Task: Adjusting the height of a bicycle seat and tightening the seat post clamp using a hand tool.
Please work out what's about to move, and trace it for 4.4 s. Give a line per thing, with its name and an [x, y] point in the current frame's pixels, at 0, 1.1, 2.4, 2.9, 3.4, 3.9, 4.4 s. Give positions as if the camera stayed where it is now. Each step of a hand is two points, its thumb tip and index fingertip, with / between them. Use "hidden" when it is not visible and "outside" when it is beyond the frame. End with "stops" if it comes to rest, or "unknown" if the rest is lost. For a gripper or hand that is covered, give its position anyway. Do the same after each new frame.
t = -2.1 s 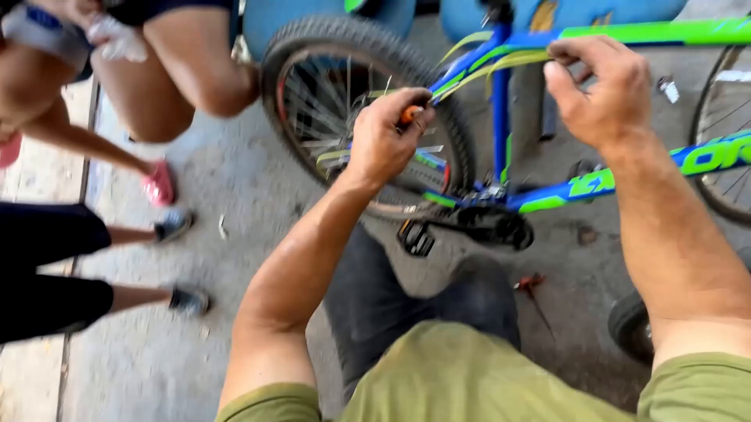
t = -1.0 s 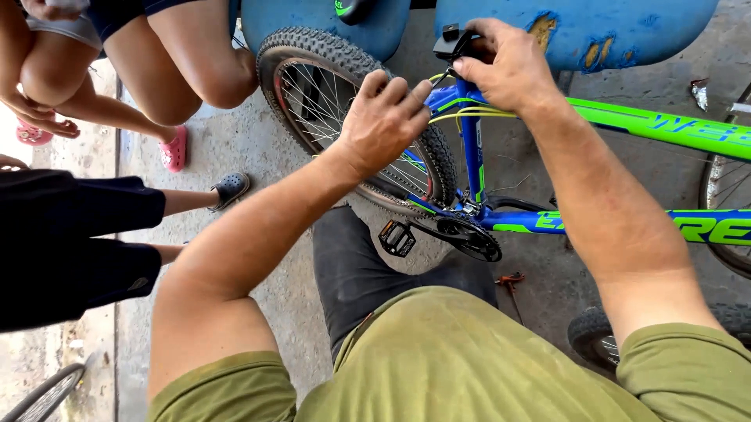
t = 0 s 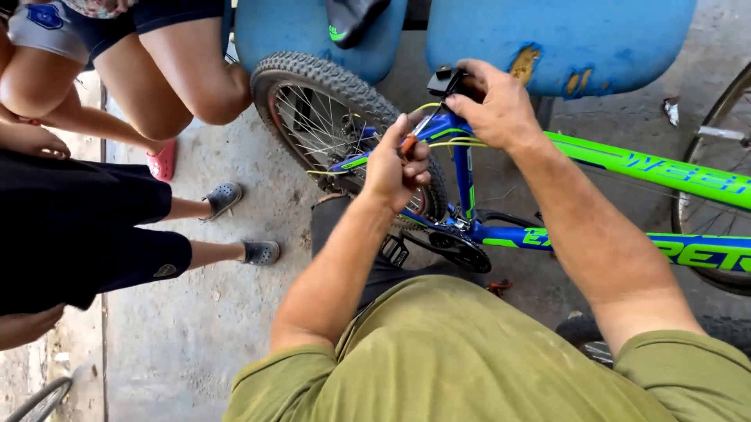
orange T-handle hex key: [412, 138] [417, 159] [372, 245] hidden hidden hidden [336, 232]
black seat post: [449, 82] [460, 89] hidden hidden [448, 79] [427, 86] [447, 100]
left hand: [408, 115]/[424, 112] [389, 123]/[428, 131] [306, 230]/[311, 230] [414, 244]/[407, 234] [410, 244]/[406, 243] [402, 244]/[400, 242] [346, 235]/[339, 234]

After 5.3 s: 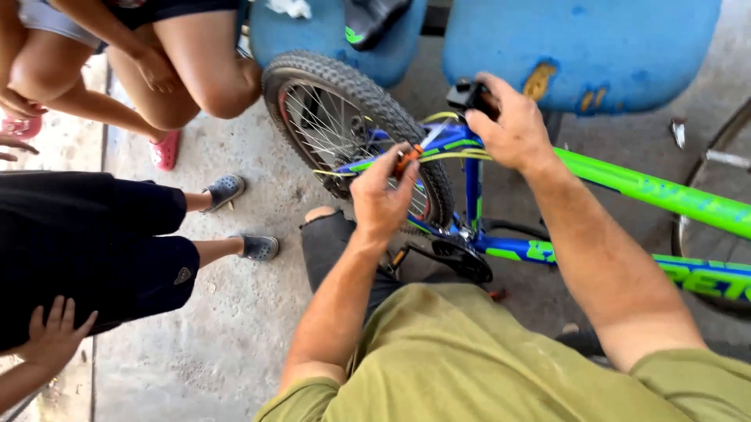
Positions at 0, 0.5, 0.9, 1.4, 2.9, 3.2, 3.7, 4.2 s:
black seat post: [466, 97] [467, 94] [466, 96] [465, 94] [463, 85] [464, 83] [459, 79] [458, 72]
left hand: [417, 164]/[406, 143] [419, 162]/[412, 145] [416, 155]/[420, 143] [430, 155]/[409, 130] [401, 144]/[428, 146] [398, 142]/[427, 143] [410, 151]/[407, 127] [422, 146]/[422, 151]
right hand: [472, 113]/[478, 76] [470, 111]/[477, 72] [465, 113]/[473, 75] [465, 112]/[474, 73] [428, 109]/[460, 81] [446, 101]/[456, 92] [429, 92]/[454, 69] [425, 87]/[445, 69]

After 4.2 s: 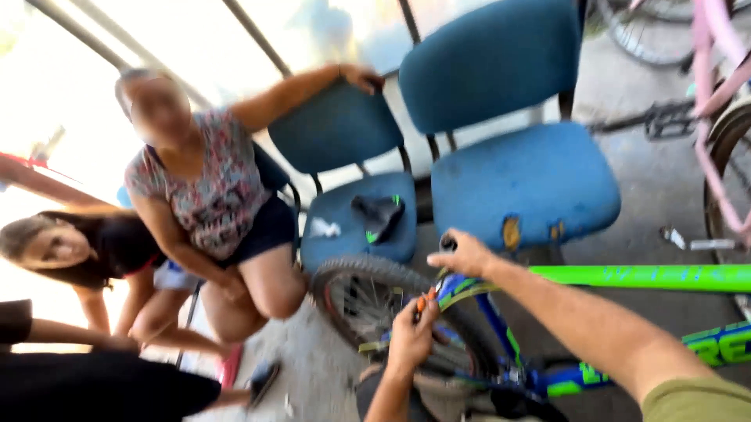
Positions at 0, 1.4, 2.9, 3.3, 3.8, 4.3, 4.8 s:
orange T-handle hex key: [425, 301] [431, 258] [432, 321] [438, 320] [442, 308] [439, 333] [427, 272]
black seat post: [448, 245] [449, 259] [449, 266] [450, 266] [448, 267] [447, 269] [448, 258]
left hand: [435, 299]/[438, 303] [456, 266]/[435, 255] [444, 314]/[427, 330] [444, 311]/[432, 323] [457, 313]/[436, 318] [414, 306]/[438, 320] [447, 270]/[436, 266]
right hand: [428, 260]/[440, 245] [453, 276]/[444, 260] [431, 250]/[438, 265] [433, 245]/[442, 267] [431, 243]/[441, 266] [428, 249]/[441, 262] [449, 267]/[448, 258]

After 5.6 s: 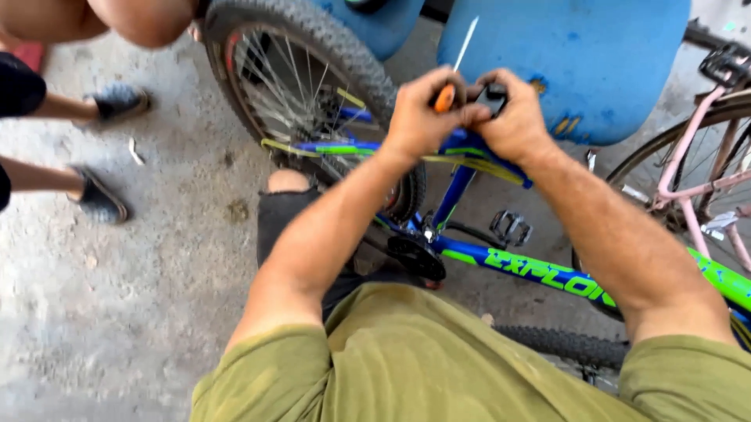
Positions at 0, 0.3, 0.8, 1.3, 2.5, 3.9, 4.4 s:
orange T-handle hex key: [447, 91] [445, 74] [475, 43] [494, 24] stops
left hand: [488, 112]/[460, 104] [480, 105]/[453, 88] [466, 50]/[475, 38] [532, 38]/[522, 46] [531, 55]/[520, 62] [494, 47]/[515, 53] [494, 50]/[511, 49]
right hand: [471, 115]/[475, 95] [462, 112]/[478, 86] [480, 140]/[515, 79] [498, 133]/[516, 104] [472, 114]/[473, 88] [483, 94]/[494, 81] [486, 98]/[494, 89]

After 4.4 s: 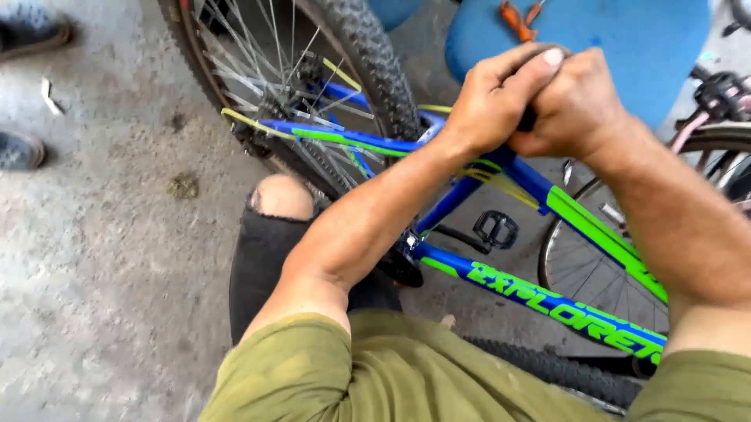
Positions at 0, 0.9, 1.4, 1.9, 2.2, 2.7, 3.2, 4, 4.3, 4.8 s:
orange T-handle hex key: [521, 21] [521, 21] [521, 21] [530, 18] [536, 16] [533, 14] [424, 170] [467, 193] [448, 184] [501, 27]
left hand: [550, 65]/[564, 65] [550, 54]/[569, 65] [547, 55]/[572, 56] [556, 18]/[560, 36] [522, 76]/[547, 39] [534, 19]/[523, 11] [452, 168]/[440, 160] [472, 185]/[476, 190] [463, 185]/[467, 157] [509, 34]/[513, 10]
right hand: [513, 115]/[524, 107] [513, 116]/[526, 95] [521, 116]/[536, 104] [529, 124]/[533, 71] [565, 111]/[555, 98] [537, 135]/[525, 92] [523, 154]/[520, 96] [517, 153]/[512, 95] [514, 151]/[509, 94] [483, 148]/[515, 79]

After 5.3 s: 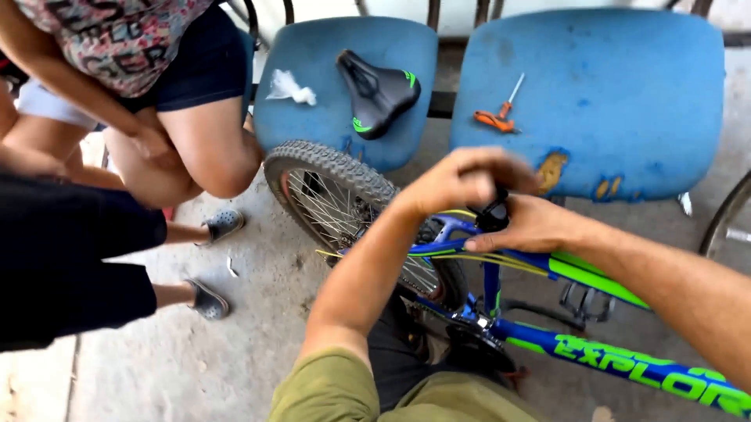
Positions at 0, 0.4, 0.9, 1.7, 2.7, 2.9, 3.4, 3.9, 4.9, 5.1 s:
black seat post: [492, 211] [513, 199] [489, 193] [492, 190] [491, 195] [487, 194] [482, 205] [482, 203] [495, 202] [489, 203]
left hand: [511, 180]/[532, 175] [536, 213]/[533, 199] [501, 157]/[521, 155] [502, 159]/[525, 200] [458, 137]/[494, 151] [396, 154]/[443, 159] [475, 236]/[467, 188] [476, 238]/[470, 198] [481, 233]/[479, 204] [484, 234]/[483, 212]
right hand: [455, 246]/[472, 220] [517, 258]/[515, 244] [465, 219]/[480, 218] [464, 226]/[485, 185] [463, 228]/[471, 198] [454, 220]/[464, 189] [466, 205]/[476, 197] [469, 223]/[468, 191] [498, 173]/[492, 178] [484, 157]/[481, 172]

